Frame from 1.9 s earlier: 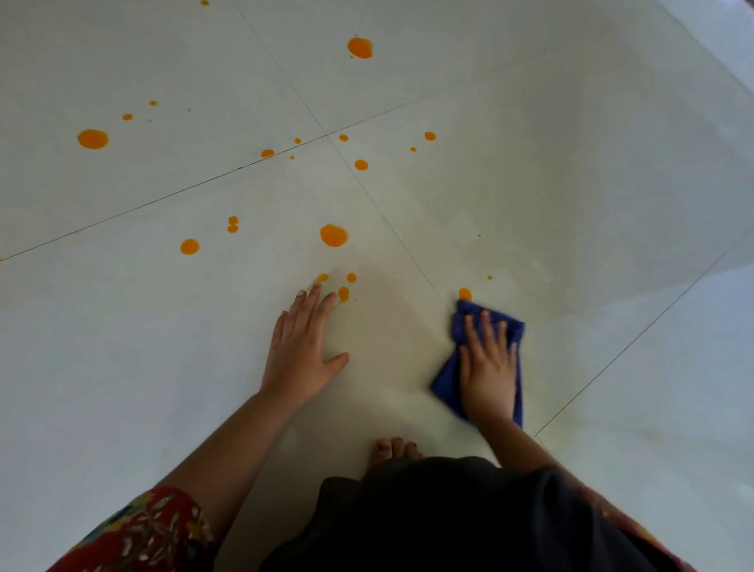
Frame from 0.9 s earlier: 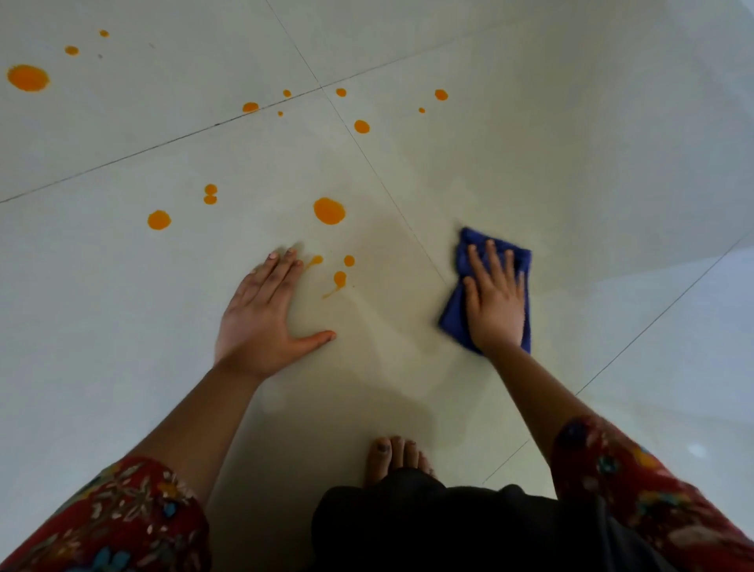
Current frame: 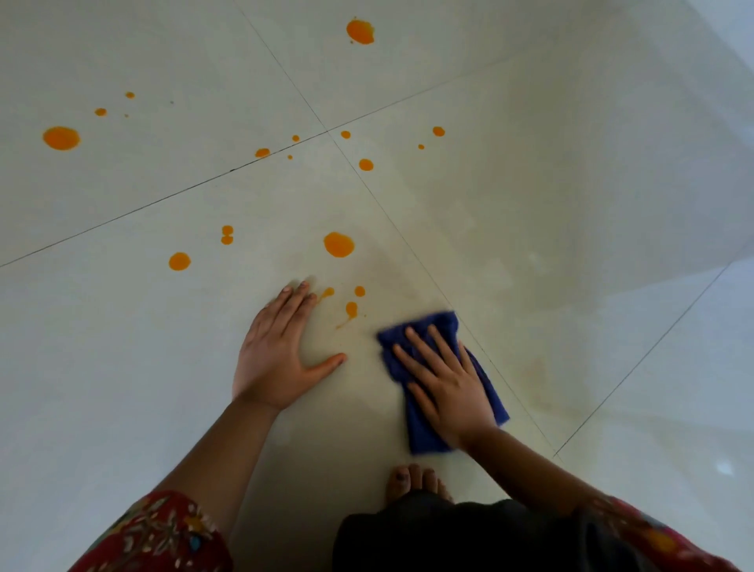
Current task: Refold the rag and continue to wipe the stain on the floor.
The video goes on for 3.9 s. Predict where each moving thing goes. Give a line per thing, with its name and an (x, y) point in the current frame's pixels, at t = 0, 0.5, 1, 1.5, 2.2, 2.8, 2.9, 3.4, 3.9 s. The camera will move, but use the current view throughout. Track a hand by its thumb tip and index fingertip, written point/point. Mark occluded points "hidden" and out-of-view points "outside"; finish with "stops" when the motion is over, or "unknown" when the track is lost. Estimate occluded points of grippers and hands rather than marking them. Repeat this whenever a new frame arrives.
blue cloth rag: (438, 381) (432, 385) (376, 383) (361, 400) (341, 359) (322, 384) (337, 312) (392, 240) (384, 251)
left hand: (341, 351)/(310, 294) (282, 335)/(269, 303) (246, 341)/(234, 304) (241, 340)/(235, 306) (218, 339)/(216, 305) (213, 350)/(205, 321) (225, 349)/(219, 322) (282, 333)/(245, 284) (309, 352)/(243, 283)
right hand: (410, 379)/(400, 343) (404, 391)/(387, 355) (352, 394)/(322, 370) (347, 425)/(312, 420) (302, 366)/(284, 329) (302, 404)/(267, 390) (307, 316)/(288, 290) (362, 228)/(363, 198) (348, 248)/(340, 217)

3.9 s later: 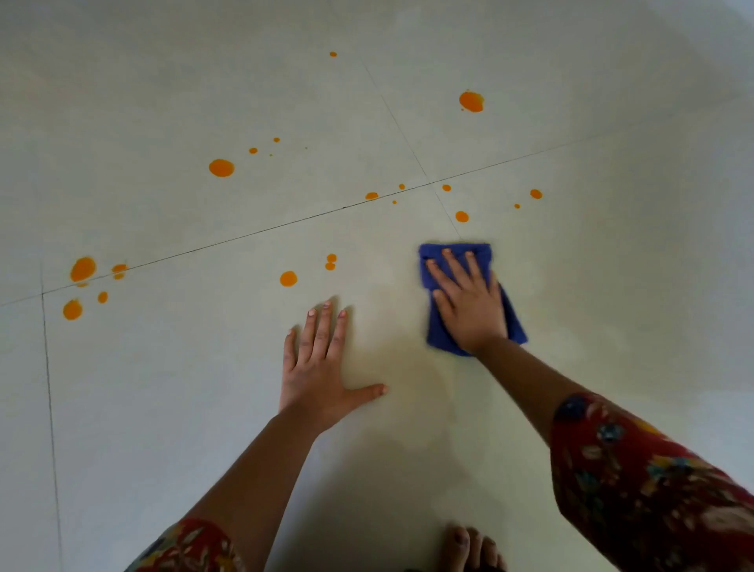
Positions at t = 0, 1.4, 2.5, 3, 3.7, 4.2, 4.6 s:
blue cloth rag: (469, 300) (456, 322) (162, 322) outside outside outside outside
left hand: (386, 384)/(338, 307) (346, 371)/(339, 329) (76, 327)/(88, 296) outside outside outside outside
right hand: (435, 291)/(431, 262) (428, 323)/(410, 298) (143, 294)/(127, 300) outside outside outside outside

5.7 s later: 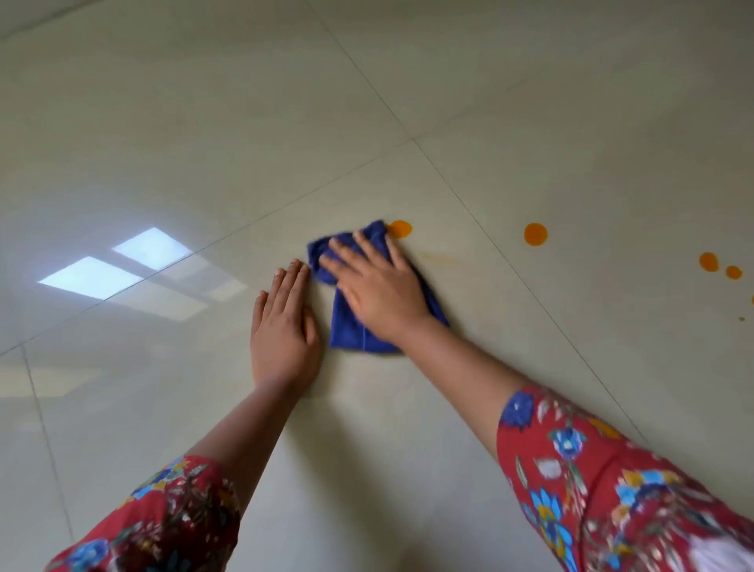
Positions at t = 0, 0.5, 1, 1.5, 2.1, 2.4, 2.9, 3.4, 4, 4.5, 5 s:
blue cloth rag: (372, 289) (368, 311) (397, 358) (499, 347) (572, 351) (541, 288) (542, 249) (560, 236) (546, 207) (588, 328) (695, 415)
left hand: (303, 310)/(303, 266) (305, 311)/(301, 267) (302, 311)/(304, 268) (306, 312)/(309, 272) (479, 267)/(471, 228) (476, 272)/(469, 233) (472, 274)/(468, 232) (474, 274)/(469, 232) (473, 275)/(466, 233) (479, 273)/(473, 234) (612, 278)/(607, 249)
right hand: (346, 282)/(334, 258) (335, 304)/(319, 279) (361, 354)/(347, 318) (468, 340)/(452, 303) (543, 336)/(526, 299) (511, 278)/(496, 249) (519, 235)/(509, 207) (539, 222)/(527, 197) (521, 194)/(511, 167) (556, 320)/(536, 284) (652, 395)/(640, 355)

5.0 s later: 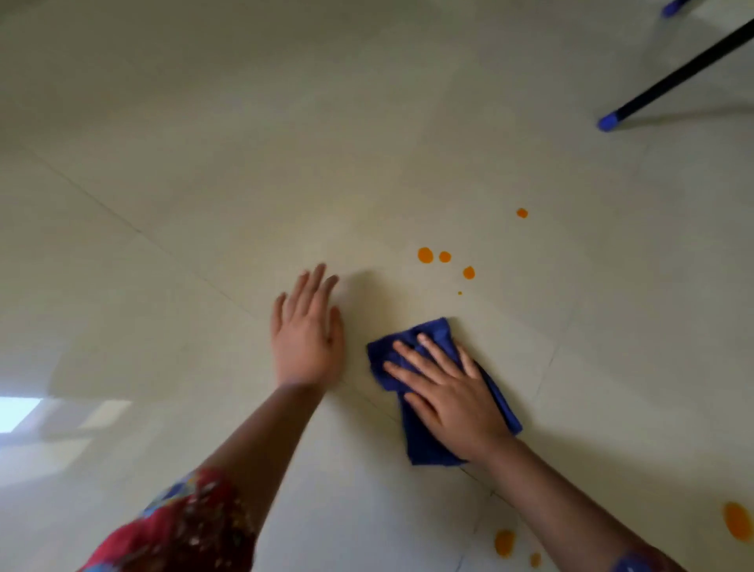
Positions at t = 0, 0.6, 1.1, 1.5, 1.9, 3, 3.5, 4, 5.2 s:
blue cloth rag: (441, 393) (547, 310) (562, 268) (520, 284) (441, 289) (521, 328) (564, 311) (444, 266) (484, 373)
left hand: (331, 308)/(330, 280) (381, 297)/(370, 260) (381, 298)/(370, 261) (380, 299)/(368, 260) (381, 300)/(369, 263) (407, 293)/(373, 261) (412, 296)/(371, 260) (406, 300)/(372, 261) (337, 421)/(300, 349)
right hand: (408, 390)/(391, 358) (519, 294)/(517, 268) (545, 245)/(550, 226) (495, 275)/(482, 253) (416, 289)/(398, 268) (491, 317)/(485, 288) (540, 292)/(555, 270) (418, 261)/(411, 235) (452, 363)/(443, 329)

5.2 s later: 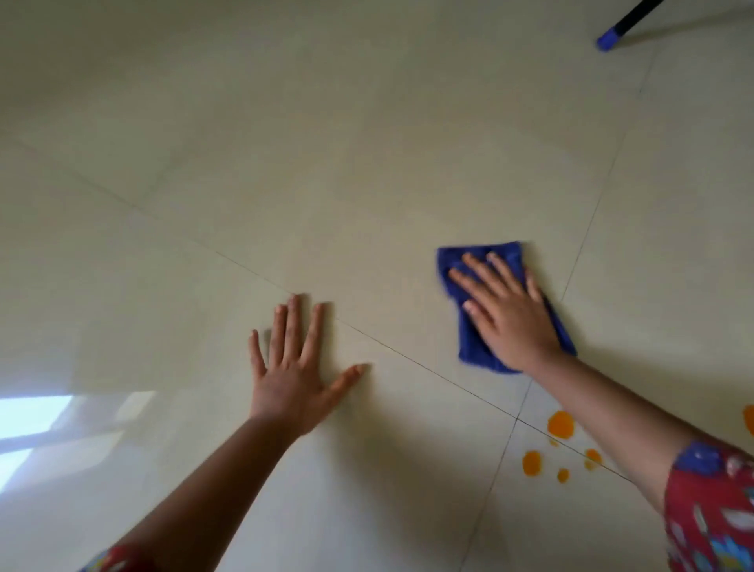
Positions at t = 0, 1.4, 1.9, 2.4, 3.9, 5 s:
blue cloth rag: (501, 308) (437, 442) (475, 486) (589, 514) (597, 448) (668, 522)
left hand: (360, 365)/(316, 301) (359, 380)/(318, 310) (353, 374)/(356, 368) (412, 456)/(413, 423) (421, 541)/(429, 414) (560, 466)/(553, 399)
right hand: (467, 302)/(455, 271) (404, 443)/(383, 402) (478, 434)/(487, 452) (591, 502)/(583, 489) (571, 435)/(571, 391) (636, 497)/(660, 456)

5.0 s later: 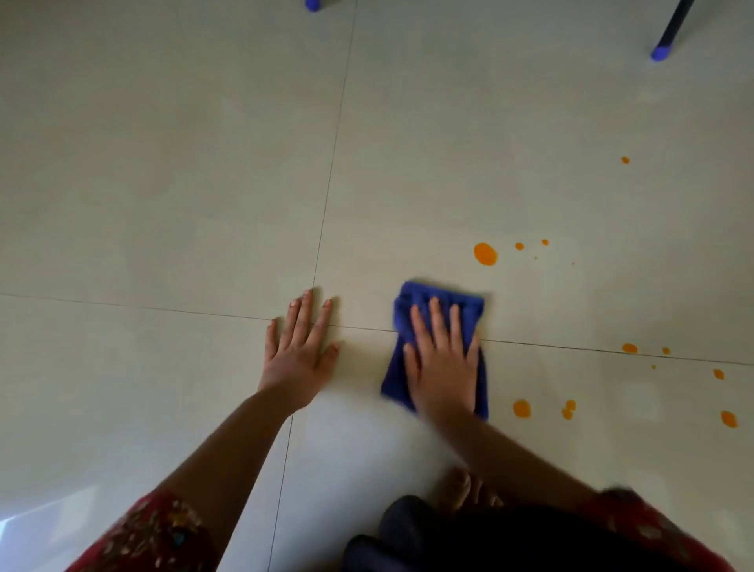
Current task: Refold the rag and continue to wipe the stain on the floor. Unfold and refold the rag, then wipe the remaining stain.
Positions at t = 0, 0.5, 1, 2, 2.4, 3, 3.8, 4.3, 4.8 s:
blue cloth rag: (436, 350) (435, 331) (405, 323) (374, 289) (371, 340) (346, 323) (316, 318) (337, 303) (301, 319)
left hand: (335, 343)/(325, 297) (319, 331)/(323, 304) (287, 275)/(296, 291) (302, 246)/(318, 243) (340, 315)/(355, 257) (317, 276)/(333, 245) (266, 202)/(290, 230) (215, 223)/(244, 236) (196, 265)/(197, 266)
right hand: (411, 344)/(421, 307) (409, 325)/(405, 295) (382, 328)/(397, 316) (414, 248)/(412, 259) (365, 306)/(349, 288) (357, 265)/(350, 273) (384, 278)/(386, 262) (424, 255)/(381, 260) (401, 273)/(411, 247)

